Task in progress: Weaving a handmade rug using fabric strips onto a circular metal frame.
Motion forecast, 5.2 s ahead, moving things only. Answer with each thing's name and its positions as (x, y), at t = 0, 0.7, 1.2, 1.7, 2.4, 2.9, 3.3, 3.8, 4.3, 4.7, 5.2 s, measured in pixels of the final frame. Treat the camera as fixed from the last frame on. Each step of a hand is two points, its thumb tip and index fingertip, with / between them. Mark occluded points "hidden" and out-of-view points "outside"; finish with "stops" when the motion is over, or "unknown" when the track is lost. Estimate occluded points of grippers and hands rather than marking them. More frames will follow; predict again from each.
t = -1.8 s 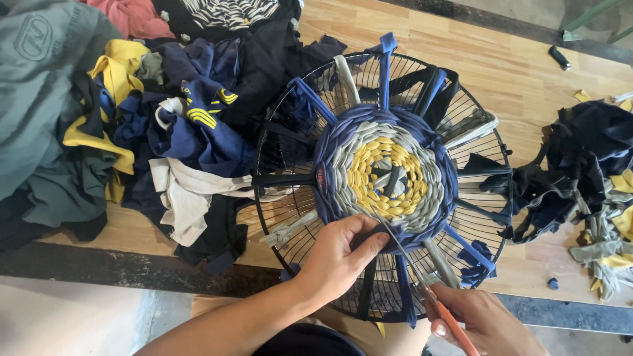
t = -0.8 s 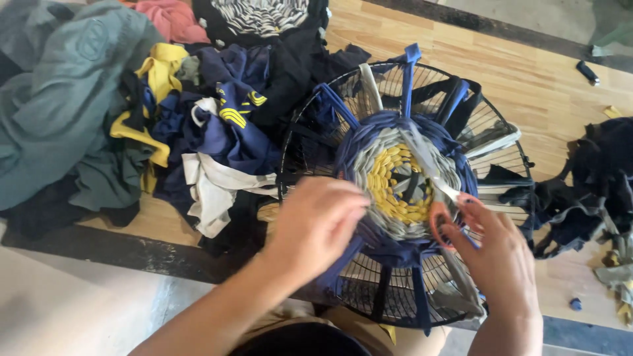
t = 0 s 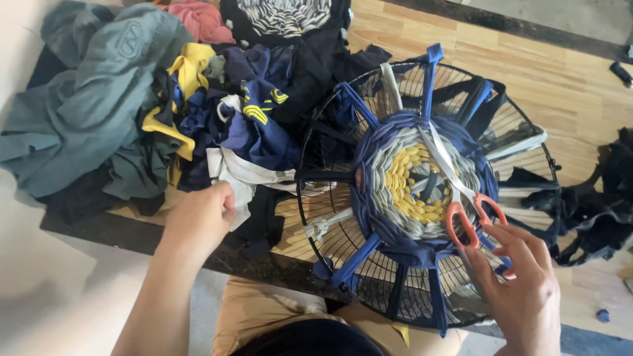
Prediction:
orange-handled scissors: (458, 188) (458, 188) (458, 188) (458, 188) (458, 188) (466, 192) (497, 210) (531, 230) (528, 235) (554, 241) hidden
long off-white fabric strip: (242, 176) (325, 159) (441, 199) (451, 227) (470, 280) (386, 281) (388, 289) (404, 295) (403, 294) (416, 305) (384, 290)
left hand: (232, 209)/(224, 203) (389, 225)/(397, 192) (284, 128)/(286, 113) (289, 113)/(292, 106) (463, 268)/(467, 246) (404, 194)/(410, 185) (391, 192)/(407, 184) (426, 238)/(415, 241) (426, 243)/(424, 231) (435, 270)/(432, 260) (379, 171)/(395, 185)
right hand: (466, 247)/(487, 222) (391, 238)/(386, 223) unknown

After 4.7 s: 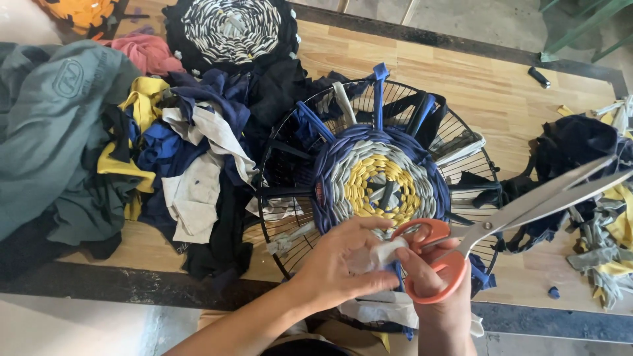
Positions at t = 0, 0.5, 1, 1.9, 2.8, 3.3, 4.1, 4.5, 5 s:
orange-handled scissors: (483, 229) hidden hidden (398, 278) (467, 238) (436, 229) (588, 267) (473, 243) (432, 235)
long off-white fabric strip: (378, 309) (345, 299) (343, 298) (347, 298) (368, 305) (377, 306) (390, 291) (378, 291) (379, 291)
left hand: (386, 272)/(384, 263) (325, 188)/(342, 199) (339, 197)/(355, 212) (364, 226)/(375, 234) (375, 253)/(378, 251) (382, 267)/(385, 252) (263, 170)/(255, 159) (357, 230)/(354, 209) (373, 256)/(377, 228)

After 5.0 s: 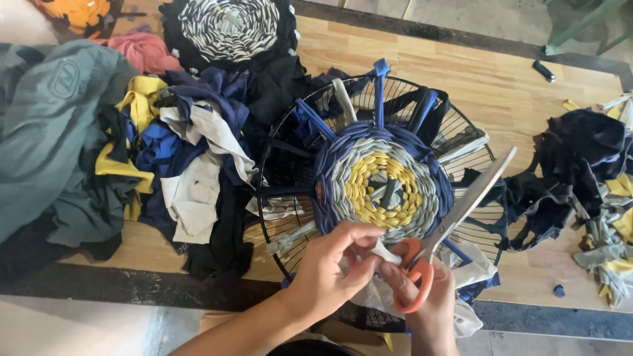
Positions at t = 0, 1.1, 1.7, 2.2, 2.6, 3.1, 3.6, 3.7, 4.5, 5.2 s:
orange-handled scissors: (437, 237) (448, 238) (452, 236) (445, 239) (443, 234) (446, 236) (460, 240) (461, 240) (393, 273) (395, 270)
long off-white fabric strip: (381, 295) (388, 298) (392, 301) (383, 297) (391, 301) (383, 296) (384, 296) (384, 296) (362, 290) (363, 288)
left hand: (375, 259)/(380, 230) (386, 274)/(383, 244) (390, 282)/(385, 253) (383, 262)/(385, 254) (384, 289)/(387, 277) (382, 269)/(378, 262) (384, 269)/(381, 246) (384, 270)/(386, 239) (372, 231)/(375, 226) (371, 228)/(374, 226)
right hand: (384, 267)/(390, 254) (401, 264)/(404, 256) (406, 261)/(408, 251) (398, 269)/(402, 251) (411, 277)/(402, 257) (402, 275)/(406, 253) (398, 271)/(401, 267) (403, 266)/(408, 260) (401, 323)/(394, 292) (403, 316)/(404, 304)

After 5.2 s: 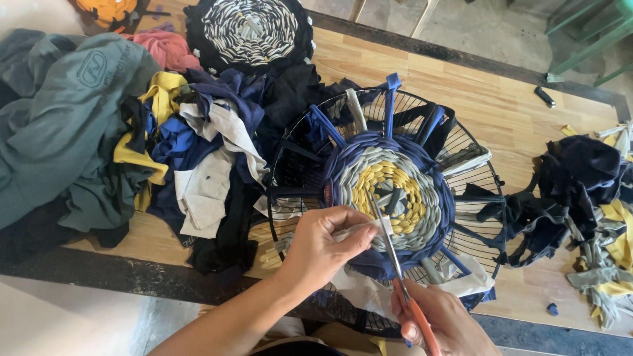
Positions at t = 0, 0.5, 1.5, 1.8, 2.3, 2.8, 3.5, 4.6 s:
orange-handled scissors: (398, 272) (398, 271) (437, 172) (420, 178) stops
long off-white fabric strip: (364, 291) (365, 290) (385, 298) (385, 299) (414, 297) (427, 300) (390, 305) (382, 301)
left hand: (373, 234)/(377, 232) (370, 233)/(373, 231) (348, 225)/(348, 214) (366, 242)/(368, 235) (373, 263)/(369, 231) (312, 254)/(338, 217) (371, 260)/(369, 251) (366, 256)/(367, 246)
right hand: (402, 319)/(400, 311) (406, 320)/(405, 316) (436, 194)/(455, 178) (418, 234)/(425, 206) (450, 247)/(449, 243) (495, 242)/(495, 244) (389, 260)/(389, 256) (372, 270)/(368, 264)

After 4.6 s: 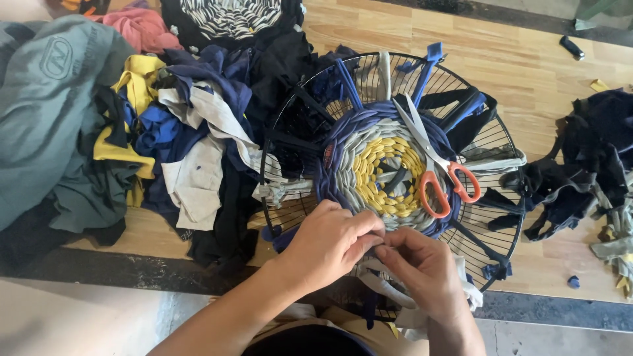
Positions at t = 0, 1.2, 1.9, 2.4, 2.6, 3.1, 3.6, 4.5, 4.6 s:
long off-white fabric strip: (393, 287) (392, 287) (390, 287) (392, 287) (388, 285) (396, 290) (402, 283) (425, 260) (414, 260)
left hand: (375, 241)/(375, 231) (358, 257)/(356, 226) (358, 242)/(362, 250) (371, 248)/(374, 246) (367, 245)/(364, 250) (367, 247)/(369, 253) (362, 240)/(366, 245) (276, 184)/(282, 185) (278, 185)/(283, 188)
right hand: (382, 253)/(378, 246) (391, 244)/(387, 249) (388, 249)/(390, 247) (375, 261)/(379, 247) (380, 258)/(383, 253) (396, 257)/(394, 244) (414, 266)/(417, 250) (530, 266)/(537, 232) (489, 258)/(493, 230)

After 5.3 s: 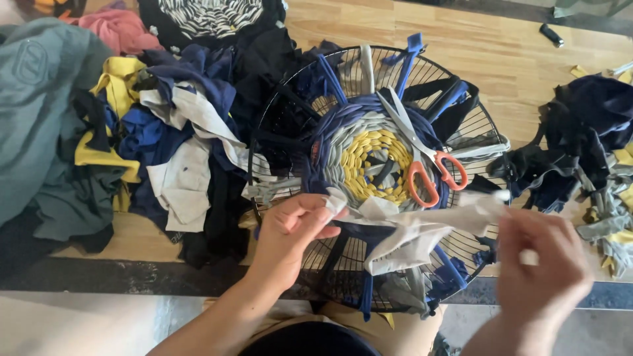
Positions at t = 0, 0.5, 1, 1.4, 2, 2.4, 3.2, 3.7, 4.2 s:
long off-white fabric strip: (410, 235) (406, 238) (403, 239) (431, 231) (390, 195) (390, 195) (394, 200) stops
left hand: (323, 212)/(333, 208) (330, 215)/(339, 211) (334, 218)/(342, 212) (328, 217)/(338, 212) (331, 218)/(339, 212) (338, 221)/(346, 216) (359, 243)/(364, 241) (364, 250)/(363, 240) (360, 248)/(359, 237)
right hand: (495, 224)/(494, 220) (438, 213)/(440, 203) (440, 209)/(442, 201) outside/(617, 212) (423, 232)/(424, 220) (393, 242)/(391, 226) (376, 245)/(383, 239) (375, 246)/(381, 239) (375, 245)/(374, 239)

